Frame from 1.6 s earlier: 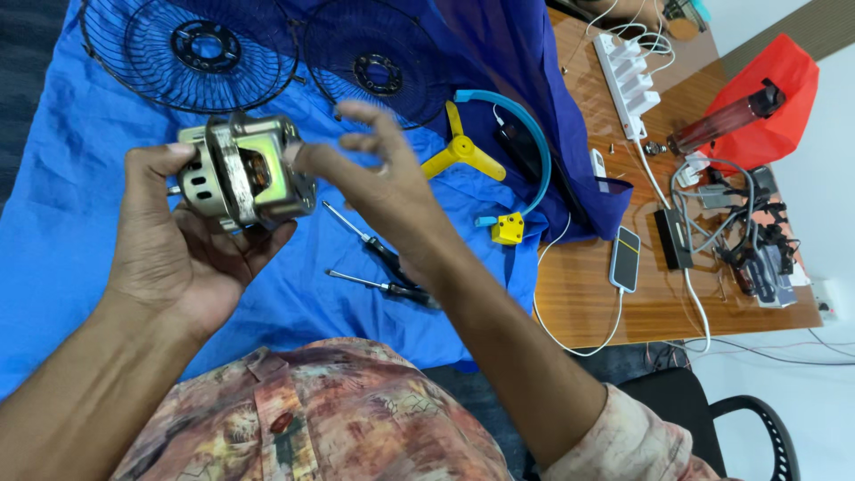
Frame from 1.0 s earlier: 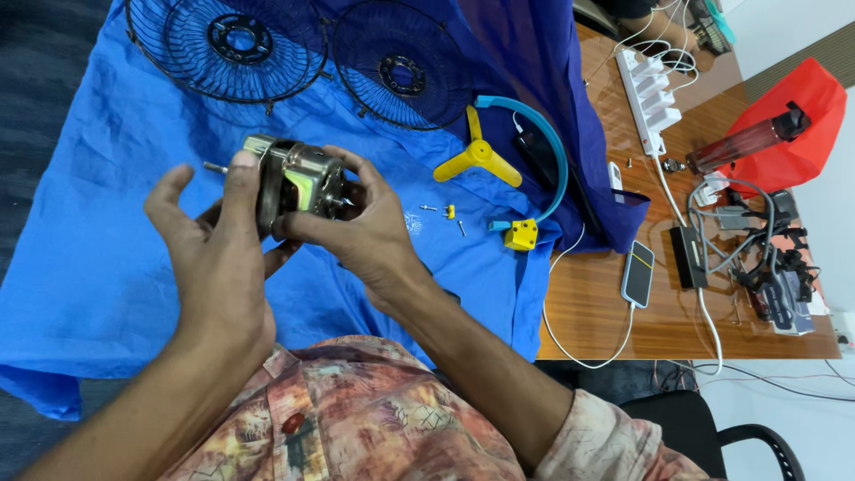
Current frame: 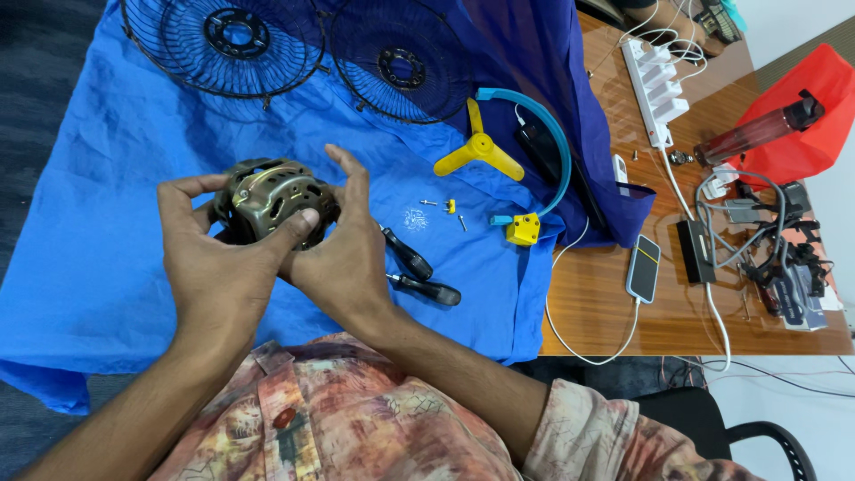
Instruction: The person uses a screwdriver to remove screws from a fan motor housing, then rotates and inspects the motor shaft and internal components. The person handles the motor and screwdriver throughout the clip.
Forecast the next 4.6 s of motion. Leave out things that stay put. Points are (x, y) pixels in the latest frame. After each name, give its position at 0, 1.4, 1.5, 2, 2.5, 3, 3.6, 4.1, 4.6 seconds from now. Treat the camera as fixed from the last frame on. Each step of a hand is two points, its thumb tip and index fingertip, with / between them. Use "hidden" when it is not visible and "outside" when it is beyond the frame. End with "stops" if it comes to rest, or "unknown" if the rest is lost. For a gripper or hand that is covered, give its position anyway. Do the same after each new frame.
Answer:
metal fan motor: (274, 204) (210, 221) (207, 221) (203, 222) (183, 223) (182, 223) (194, 222) (195, 217) (202, 201)
black-handled screwdriver: (390, 238) (302, 230) (299, 232) (304, 245) (290, 241) (292, 250) (278, 245) (286, 235) (283, 233)
left hand: (306, 219)/(226, 184) (235, 219)/(171, 195) (235, 219)/(171, 195) (235, 228)/(174, 200) (218, 231)/(154, 205) (223, 228)/(160, 199) (221, 227)/(162, 196) (226, 226)/(174, 192) (224, 212)/(178, 176)
right hand: (255, 245)/(338, 145) (331, 249)/(323, 225) (331, 252)/(326, 228) (332, 257)/(335, 264) (317, 262)/(332, 251) (316, 267)/(331, 264) (296, 260)/(304, 252) (304, 251)/(320, 250) (297, 239)/(303, 258)

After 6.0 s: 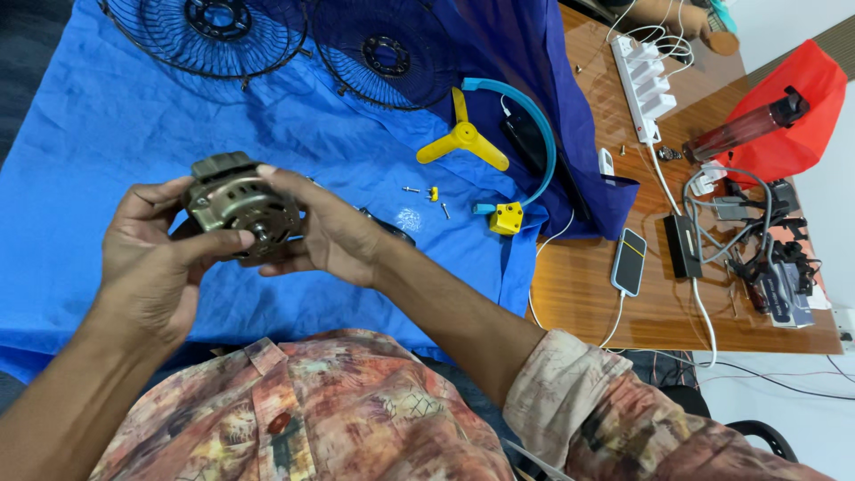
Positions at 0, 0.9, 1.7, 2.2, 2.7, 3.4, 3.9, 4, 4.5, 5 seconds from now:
metal fan motor: (240, 208) (296, 216) (288, 229) stops
left hand: (240, 240)/(187, 184) (260, 229)/(264, 220) (261, 239)/(259, 235) (204, 233)/(224, 256) (282, 212)/(289, 223) (276, 202)/(288, 189) (280, 207)/(286, 194) (281, 206)/(287, 190) (282, 204)/(288, 190) (266, 212)/(273, 195)
right hand: (281, 176)/(250, 204) (276, 252)/(321, 209) (372, 203)/(368, 214) (426, 199)/(428, 188) (367, 200)/(364, 196) (306, 189)/(309, 178) (316, 209)/(312, 194) (321, 190)/(308, 222) (311, 188)/(287, 214) (291, 189)/(299, 192)

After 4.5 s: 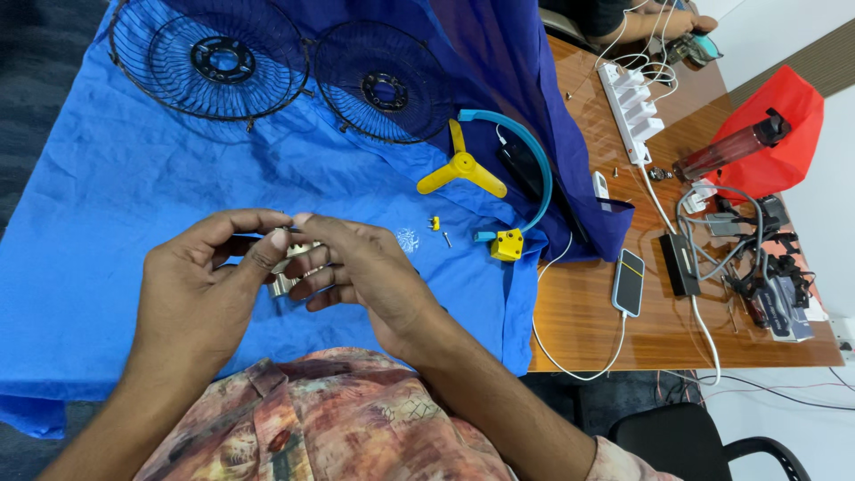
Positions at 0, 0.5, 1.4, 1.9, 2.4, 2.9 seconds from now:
small silver bolt with nut: (293, 228) (281, 229) (277, 234) (271, 237) (277, 238) (286, 237)
left hand: (285, 238)/(290, 224) (269, 246)/(275, 229) (264, 247)/(264, 227) (265, 248)/(266, 229) (266, 249)/(266, 230) (272, 246)/(272, 227)
right hand: (312, 221)/(290, 247) (294, 224)/(300, 225) (308, 222)/(295, 234) (304, 232)/(285, 242) (297, 244)/(292, 234) (304, 236)/(291, 235)

